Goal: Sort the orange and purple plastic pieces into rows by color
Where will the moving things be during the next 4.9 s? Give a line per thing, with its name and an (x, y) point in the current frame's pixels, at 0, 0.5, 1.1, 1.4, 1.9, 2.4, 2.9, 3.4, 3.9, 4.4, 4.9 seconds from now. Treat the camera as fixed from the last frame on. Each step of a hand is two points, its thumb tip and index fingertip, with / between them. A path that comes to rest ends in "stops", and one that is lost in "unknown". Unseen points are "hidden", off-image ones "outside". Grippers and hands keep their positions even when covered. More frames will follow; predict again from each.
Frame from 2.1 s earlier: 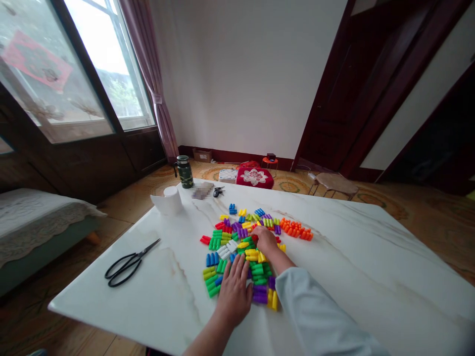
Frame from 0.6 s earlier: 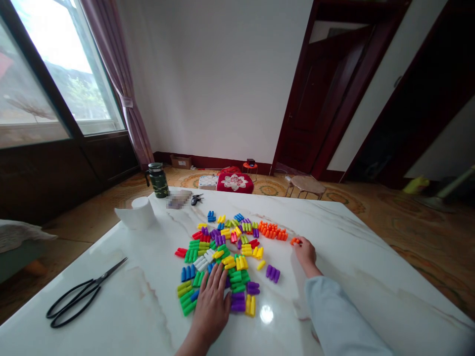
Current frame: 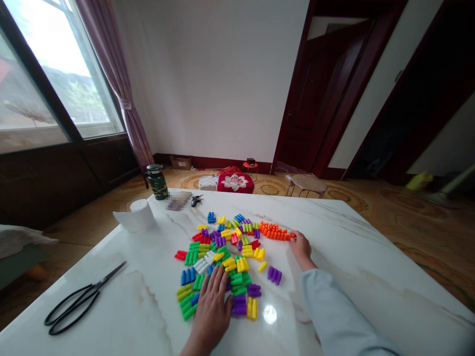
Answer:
right hand: (293, 239)/(289, 234) (293, 241)/(292, 230) (277, 280)/(273, 266) (279, 275)/(278, 263) (284, 265)/(287, 251) (284, 243)/(292, 232) (283, 242)/(290, 232) (285, 243)/(283, 245) (280, 243)/(277, 242) (274, 247)/(267, 240) (276, 267)/(270, 261)

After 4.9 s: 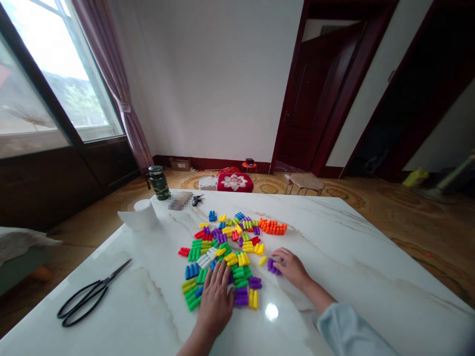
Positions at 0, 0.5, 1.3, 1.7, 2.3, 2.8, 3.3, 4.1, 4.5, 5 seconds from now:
purple plastic block: (274, 266) (273, 269) (276, 239) (271, 235) (266, 234) stops
purple plastic block: hidden hidden hidden hidden hidden hidden hidden (244, 241) (270, 286) (270, 286)
left hand: (229, 286)/(231, 266) (228, 286)/(230, 267) (229, 286)/(231, 267) (229, 286)/(231, 267) (228, 287)/(231, 266) (223, 286)/(232, 270) (228, 241)/(222, 230) (247, 247)/(248, 243) (260, 244)/(261, 233) (246, 232)/(253, 229)
right hand: (275, 261)/(270, 255) (279, 275)/(265, 267) (273, 235)/(275, 237) (270, 233)/(272, 234) (274, 248)/(274, 244) (272, 261)/(271, 251) stops

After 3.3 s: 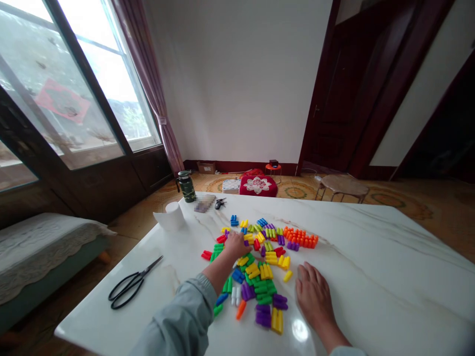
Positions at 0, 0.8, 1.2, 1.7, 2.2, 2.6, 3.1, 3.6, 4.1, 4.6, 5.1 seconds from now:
purple plastic block: hidden (265, 252) (296, 314) stops
left hand: (250, 249)/(244, 236) (269, 259)/(271, 254) (285, 258)/(286, 245) (269, 241)/(277, 239) (267, 240)/(274, 233) (265, 243)/(275, 231) (267, 240)/(275, 233) (260, 238)/(264, 232) (260, 239)/(263, 234) (276, 245)/(274, 244) (281, 243)/(280, 233)

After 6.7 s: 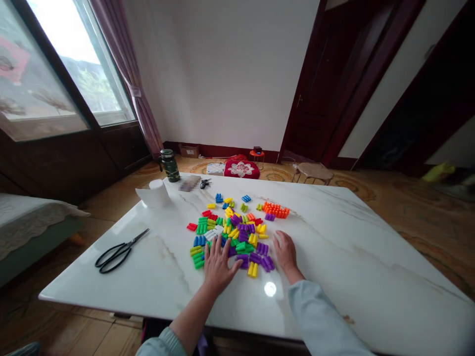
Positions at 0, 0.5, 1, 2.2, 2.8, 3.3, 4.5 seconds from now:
purple plastic block: (267, 264) (267, 262) (278, 235) (282, 218) (281, 219) (280, 218) (293, 228)
right hand: (275, 238)/(274, 233) (267, 263)/(270, 257) (286, 232)/(273, 232) (287, 219)/(288, 216) (280, 220)/(284, 218) (280, 220)/(283, 216) (292, 229)/(294, 226)

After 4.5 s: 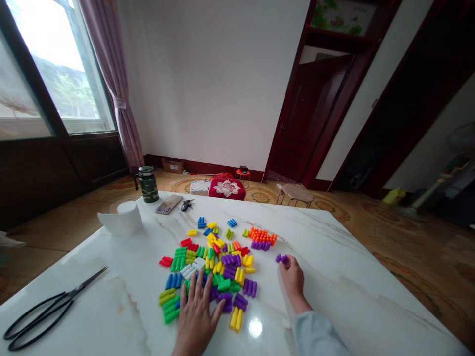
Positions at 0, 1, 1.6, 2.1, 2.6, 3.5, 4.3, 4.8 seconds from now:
purple plastic block: (282, 259) (275, 246) stops
purple plastic block: (250, 288) (250, 288) (250, 288) (250, 288) (250, 288) (250, 288) (252, 289) (258, 264)
purple plastic block: (232, 260) (232, 260) (230, 261) (264, 266) (266, 258) hidden hidden hidden
right hand: (281, 260)/(283, 256) (279, 253)/(281, 246) (230, 263)/(226, 256) (268, 261)/(263, 257) (269, 261)/(269, 257) (260, 255)/(255, 253) (253, 293)/(247, 277) (262, 264)/(256, 261)

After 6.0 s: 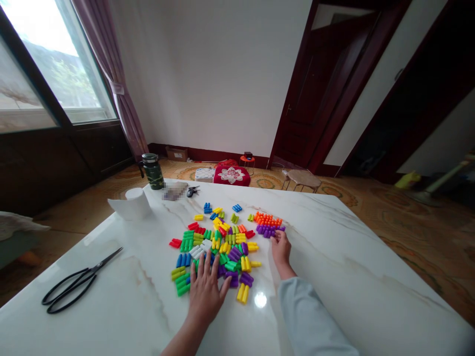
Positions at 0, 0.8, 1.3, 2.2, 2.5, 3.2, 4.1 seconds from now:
purple plastic block: (235, 255) (234, 252) (277, 256) (279, 240) (280, 238) (279, 232) hidden
right hand: (273, 237)/(274, 232) (233, 256)/(234, 246) (274, 253)/(278, 253) (285, 239)/(279, 235) (283, 242)/(283, 235) (286, 229)/(289, 224) (278, 228)/(283, 223)

